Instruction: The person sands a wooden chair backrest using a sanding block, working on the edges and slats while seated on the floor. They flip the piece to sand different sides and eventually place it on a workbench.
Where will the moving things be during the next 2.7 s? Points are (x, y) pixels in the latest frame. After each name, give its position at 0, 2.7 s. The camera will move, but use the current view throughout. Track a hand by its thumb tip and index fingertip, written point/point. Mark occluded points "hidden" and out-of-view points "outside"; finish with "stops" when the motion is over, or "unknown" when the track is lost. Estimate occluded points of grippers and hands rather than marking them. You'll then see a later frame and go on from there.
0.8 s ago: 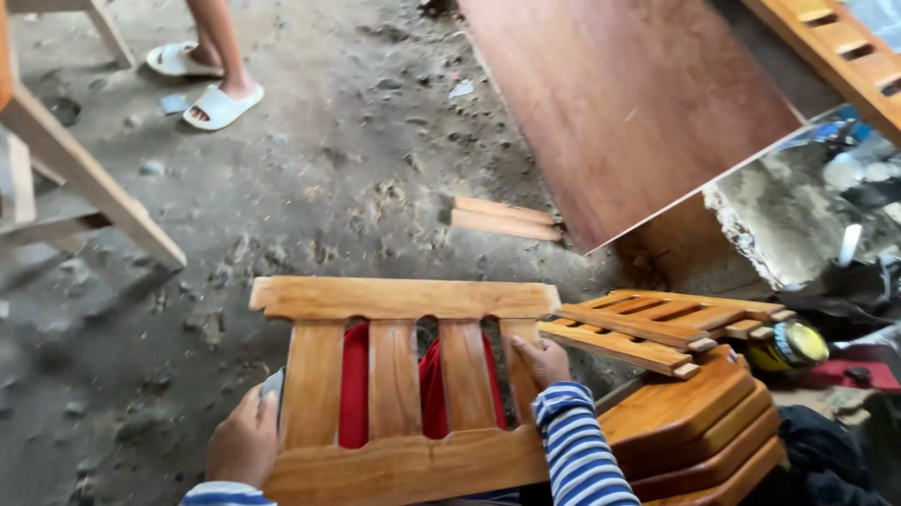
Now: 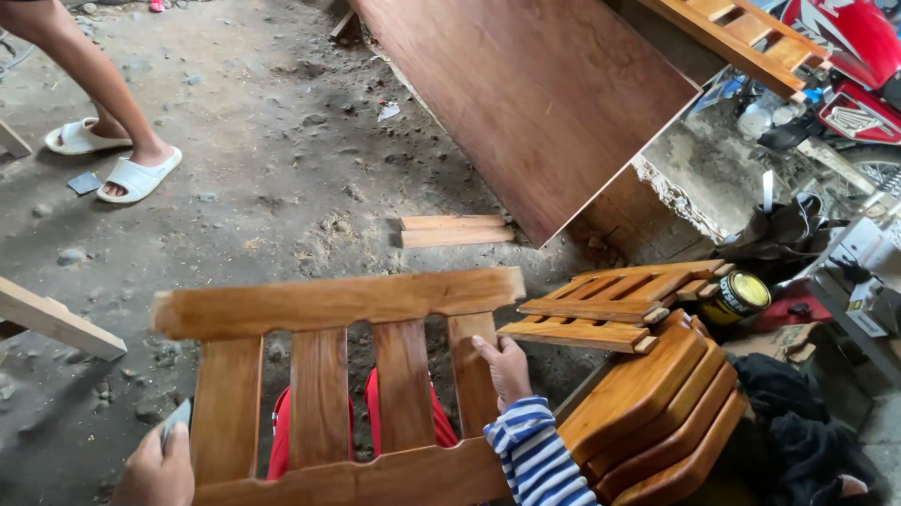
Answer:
small slatted wooden chair backrest: (352, 394) (400, 341)
folded gray sandpaper: (177, 419) (269, 417)
left hand: (177, 427)/(172, 430) (292, 438)/(279, 407)
right hand: (475, 339)/(478, 335) (570, 434)/(550, 460)

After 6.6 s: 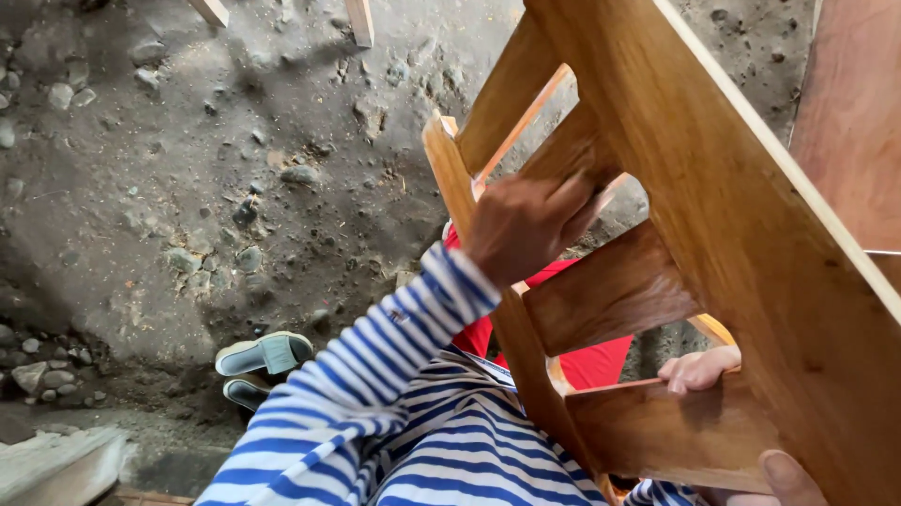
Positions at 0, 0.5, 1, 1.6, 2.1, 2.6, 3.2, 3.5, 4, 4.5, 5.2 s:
small slatted wooden chair backrest: hidden hidden hidden (695, 257) (711, 275) (680, 336) (670, 343) (657, 339) (660, 340) (674, 338) (693, 346)
folded gray sandpaper: hidden (552, 222) (515, 261) (489, 265) (500, 288) (491, 282) (493, 291) (498, 294) (506, 309) (508, 307) (522, 285)
left hand: (597, 207)/(584, 199) (560, 227)/(548, 218) (524, 223)/(524, 232) (491, 230)/(484, 252) (505, 252)/(513, 267) (512, 256)/(517, 265) (519, 264)/(502, 274) (522, 269)/(503, 280) (525, 284)/(505, 290) (530, 282)/(510, 293) (557, 318)/(516, 283)

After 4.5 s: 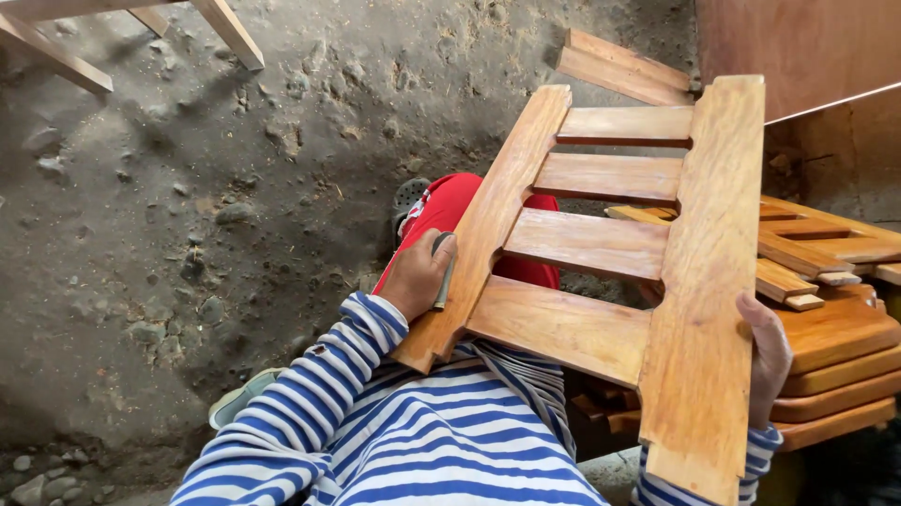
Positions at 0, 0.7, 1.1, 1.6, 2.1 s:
small slatted wooden chair backrest: (598, 246) (593, 242) (585, 235) (580, 219) (576, 102)
folded gray sandpaper: (443, 270) (440, 243) (438, 241) (438, 236) (451, 192)
left hand: (454, 239)/(443, 256) (475, 261)/(440, 243) (475, 255)/(439, 238) (468, 251)/(441, 248) (492, 186)/(460, 207)
right hand: (748, 308)/(721, 294) (709, 339)/(700, 319) (663, 319)/(681, 295) (671, 293)/(686, 257) (689, 65)/(650, 75)

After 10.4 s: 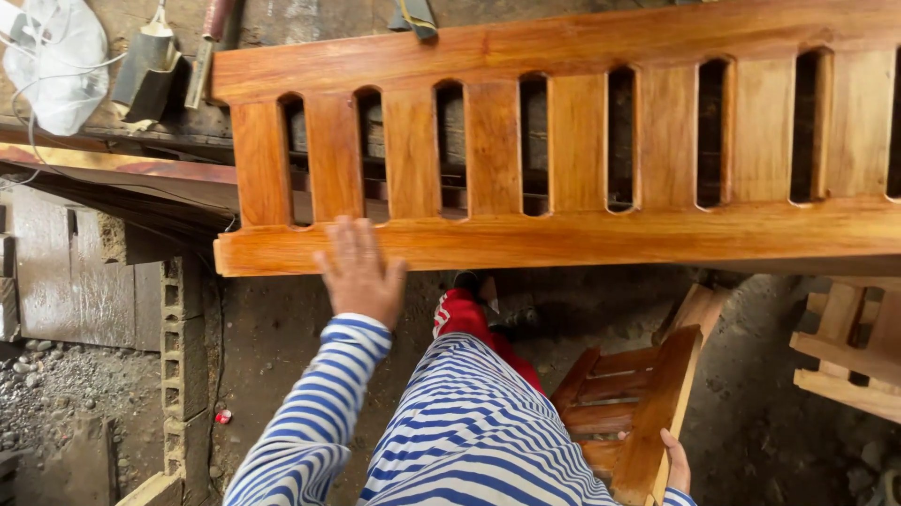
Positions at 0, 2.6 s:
small slatted wooden chair backrest: (626, 415) (534, 419)
red-handled scraper tool: (208, 39) outside
left hand: (403, 260)/(365, 219) outside
right hand: (664, 424)/(640, 422) (553, 437)/(528, 430)

